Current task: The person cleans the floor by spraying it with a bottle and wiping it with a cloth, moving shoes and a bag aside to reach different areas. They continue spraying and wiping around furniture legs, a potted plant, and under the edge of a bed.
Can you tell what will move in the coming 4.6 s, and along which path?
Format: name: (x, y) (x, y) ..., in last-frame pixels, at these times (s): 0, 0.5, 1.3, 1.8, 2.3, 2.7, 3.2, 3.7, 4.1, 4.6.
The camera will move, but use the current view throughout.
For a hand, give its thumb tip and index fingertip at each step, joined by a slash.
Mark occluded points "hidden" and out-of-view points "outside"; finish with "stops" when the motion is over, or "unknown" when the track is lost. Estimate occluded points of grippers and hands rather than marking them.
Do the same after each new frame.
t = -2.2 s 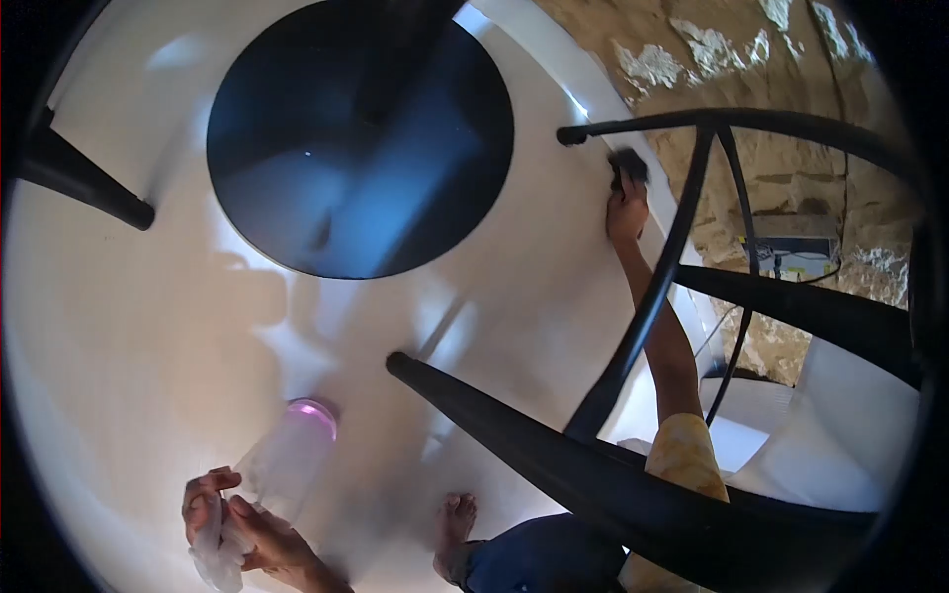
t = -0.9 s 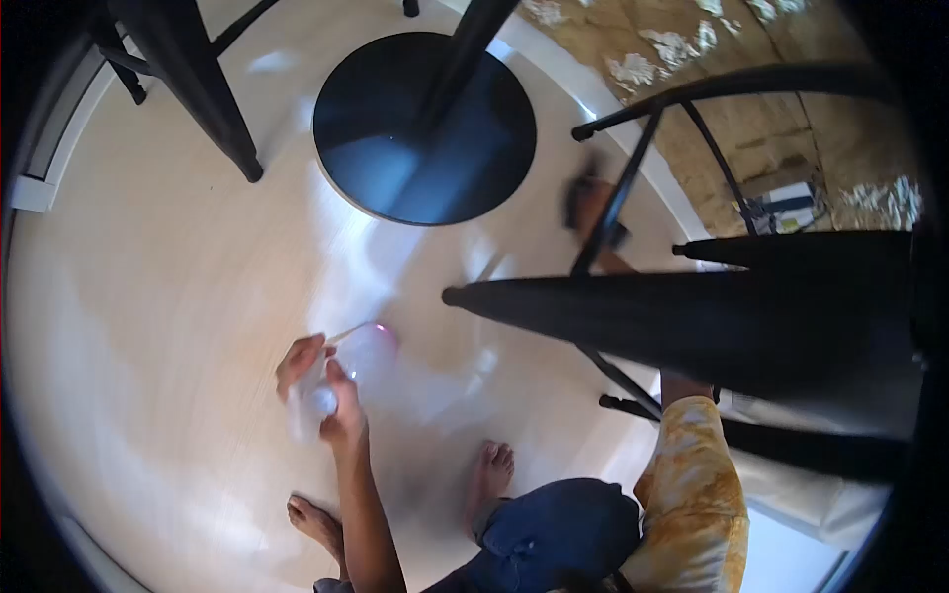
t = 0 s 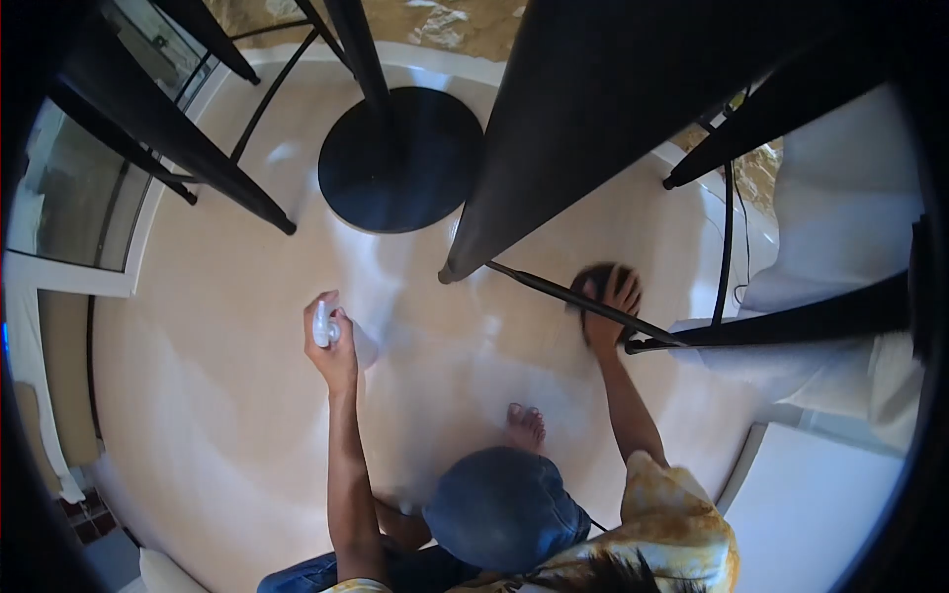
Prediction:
clear spray bottle with pink base: (335, 329) (318, 276) (303, 270) (246, 252) (215, 270) (210, 276) (209, 287) (208, 292) (193, 283) (130, 294)
dark cleaning cloth: (601, 294) (582, 291) (447, 385) (417, 201) (423, 133) (350, 140) (323, 155) (423, 196) (338, 255) (242, 227)
left hand: (339, 313)/(332, 296) (320, 240)/(311, 222) (345, 231)/(335, 222) (260, 247)/(257, 236) (220, 261)/(214, 254) (214, 267)/(209, 260) (211, 278)/(206, 271) (210, 280)/(206, 270) (196, 271)/(192, 261) (142, 282)/(141, 273)
right hand: (582, 289)/(613, 270) (571, 291)/(580, 274) (435, 375)/(457, 360) (401, 169)/(430, 151) (408, 132)/(427, 104) (336, 135)/(370, 105) (314, 178)/(319, 144) (411, 183)/(438, 165) (331, 270)/(330, 232) (225, 253)/(227, 231)

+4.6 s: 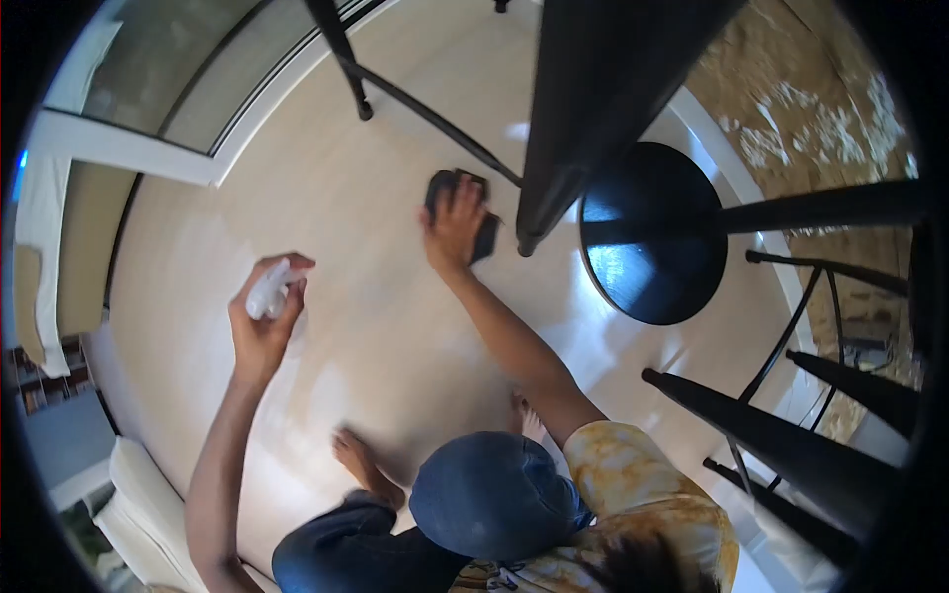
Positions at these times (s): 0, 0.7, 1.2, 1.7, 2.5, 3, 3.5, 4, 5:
clear spray bottle with pink base: (273, 295) (389, 138) (259, 106) (263, 51) (258, 52) (210, 106) (235, 93) (224, 111) (175, 230)
dark cleaning cloth: (460, 211) (429, 216) (458, 212) (585, 129) (402, 55) (325, 87) outside (383, 22) (256, 202)
left hand: (303, 278)/(306, 261) (402, 150)/(394, 131) (269, 107)/(270, 89) (276, 43)/(266, 29) (271, 47)/(263, 35) (222, 98)/(216, 86) (229, 101)/(215, 92) (226, 113)/(224, 108) (157, 213)/(150, 201)
right hand: (417, 231)/(431, 202) (414, 231)/(420, 196) (455, 194)/(487, 191) (561, 141)/(587, 147) (400, 62)/(407, 46) (308, 89)/(331, 72) outside (358, 28)/(375, 15) (255, 216)/(257, 194)

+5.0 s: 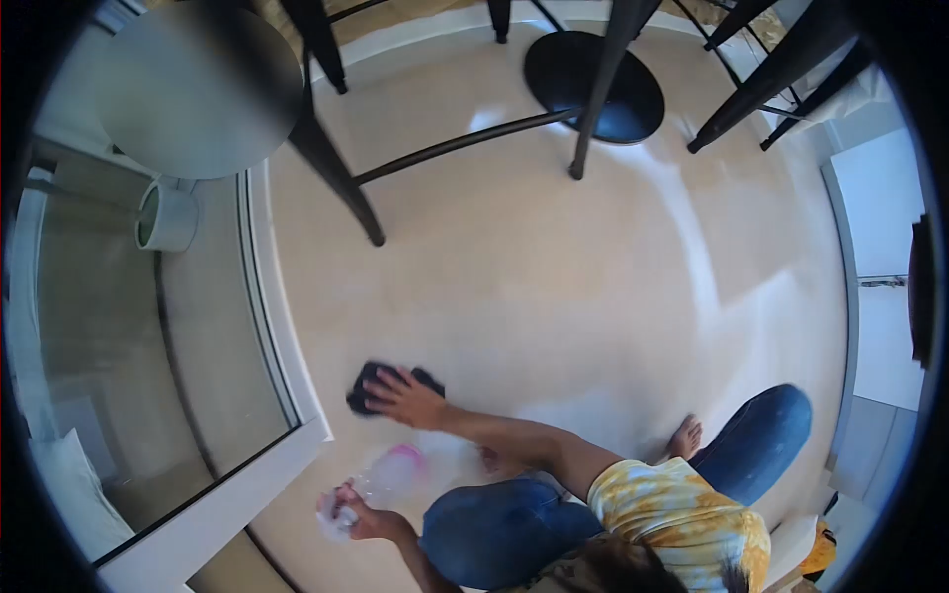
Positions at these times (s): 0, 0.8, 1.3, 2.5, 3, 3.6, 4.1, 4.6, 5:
clear spray bottle with pink base: (378, 480) outside (532, 592) (823, 290) (687, 423) (434, 526) (330, 527) (317, 513) (329, 522)
dark cleaning cloth: (389, 388) (563, 379) (784, 307) (756, 327) (734, 336) (703, 346) (575, 320) (635, 450) (468, 462)
left hand: (342, 493)/(321, 495) outside outside (857, 275)/(864, 254) unknown
right hand: (401, 398)/(382, 382) (575, 394)/(564, 372) (771, 304)/(781, 301) (747, 341)/(756, 324) unknown

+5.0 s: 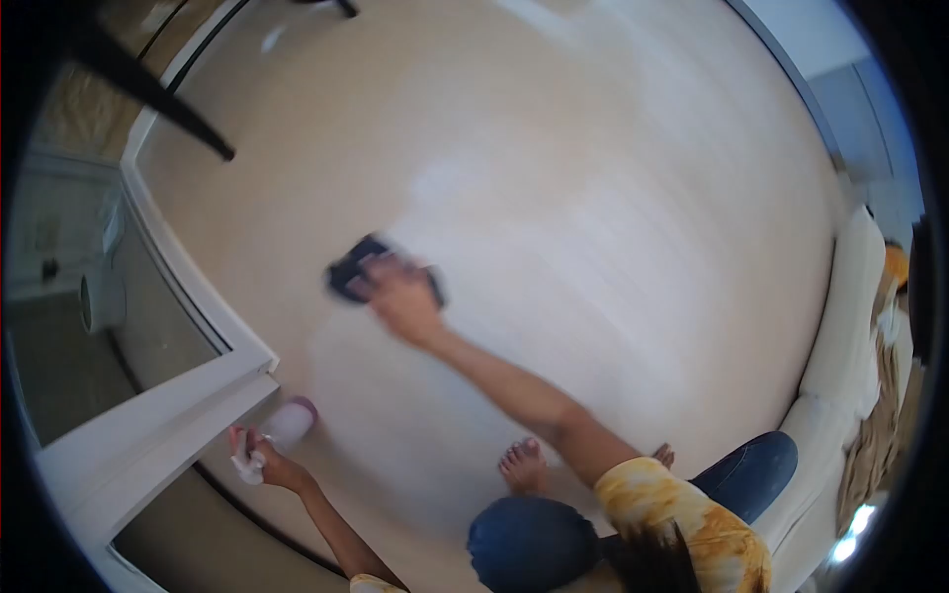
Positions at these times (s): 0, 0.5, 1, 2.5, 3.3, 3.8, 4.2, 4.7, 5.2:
clear spray bottle with pink base: (279, 430) (520, 314) (363, 403) (535, 491) hidden hidden (426, 577) (295, 459) (282, 456)
dark cleaning cloth: (374, 273) (738, 403) (392, 272) (788, 384) (748, 461) (753, 201) (725, 241) (734, 363) (364, 341)
left hand: (261, 438)/(240, 430) (561, 305)/(540, 292) (312, 394)/(289, 389) (555, 429)/(534, 421) (607, 430)/(586, 419) (561, 449)/(548, 443) (389, 588)/(364, 592) (253, 461)/(239, 457) (247, 459)/(234, 455)
right hand: (378, 305)/(359, 282) (734, 389)/(742, 396) (387, 305)/(376, 273) (782, 380)/(789, 379) (739, 458)/(743, 457) (737, 212)/(744, 197) (716, 264)/(723, 250) (717, 352)/(730, 357) (382, 361)/(378, 336)

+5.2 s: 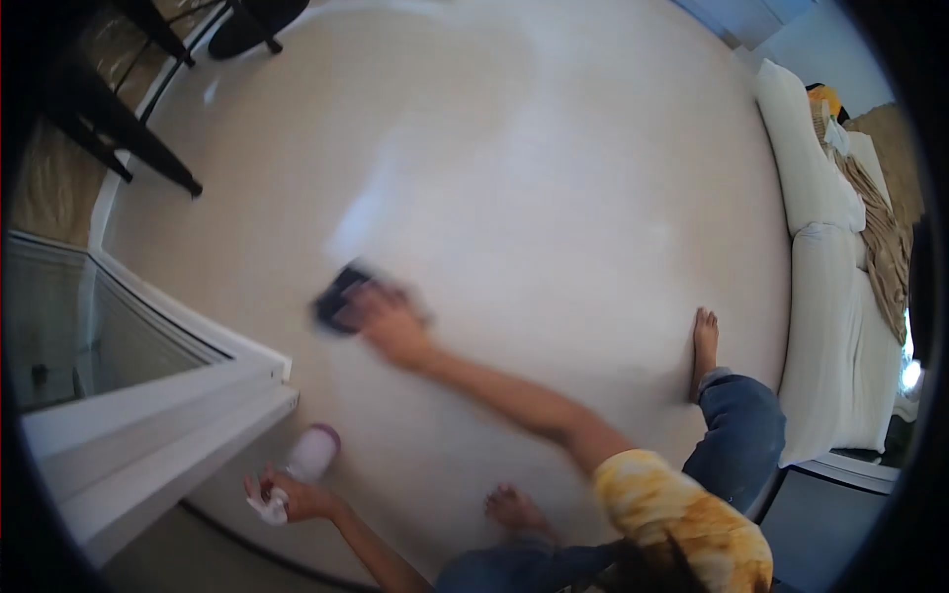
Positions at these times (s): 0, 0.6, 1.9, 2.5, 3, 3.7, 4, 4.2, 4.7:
clear spray bottle with pink base: (304, 461) (302, 471) (341, 498) (343, 499) (441, 581) (638, 586) (672, 575) (695, 565) (755, 533)
dark cleaning cloth: (356, 299) (358, 368) (514, 399) (462, 277) (733, 275) (698, 347) (732, 391) (768, 407) (744, 410)
left hand: (265, 475)/(250, 476) (261, 476)/(244, 475) (285, 506)/(269, 506) (290, 509)/(272, 509) (408, 584)/(381, 584) (643, 496)/(630, 489) (706, 497)/(698, 492) (710, 476)/(702, 469) (708, 456)/(699, 447)
right hand: (379, 315)/(368, 288) (377, 390)/(367, 369) (504, 428)/(500, 401) (446, 319)/(452, 283) (721, 281)/(727, 266) (684, 369)/(697, 349) (722, 407)/(728, 392) (762, 402)/(768, 399) (759, 416)/(764, 404)

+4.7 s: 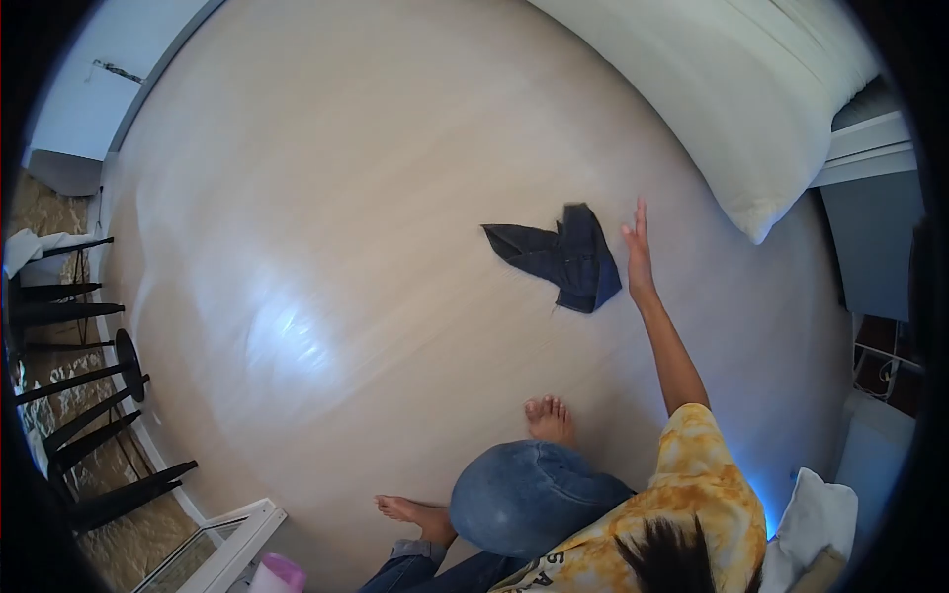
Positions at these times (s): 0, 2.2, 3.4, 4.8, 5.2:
clear spray bottle with pink base: (276, 577) (322, 516) (342, 571) outside outside
dark cleaning cloth: (564, 258) (685, 404) (310, 391) (314, 568) (297, 544)
left hand: (352, 476)/(338, 471) (190, 509)/(173, 503) (309, 563)/(316, 568) outside outside
right hand: (603, 238)/(607, 207) (651, 367)/(672, 364) (327, 394)/(307, 377) (319, 566)/(320, 570) (307, 547)/(300, 545)

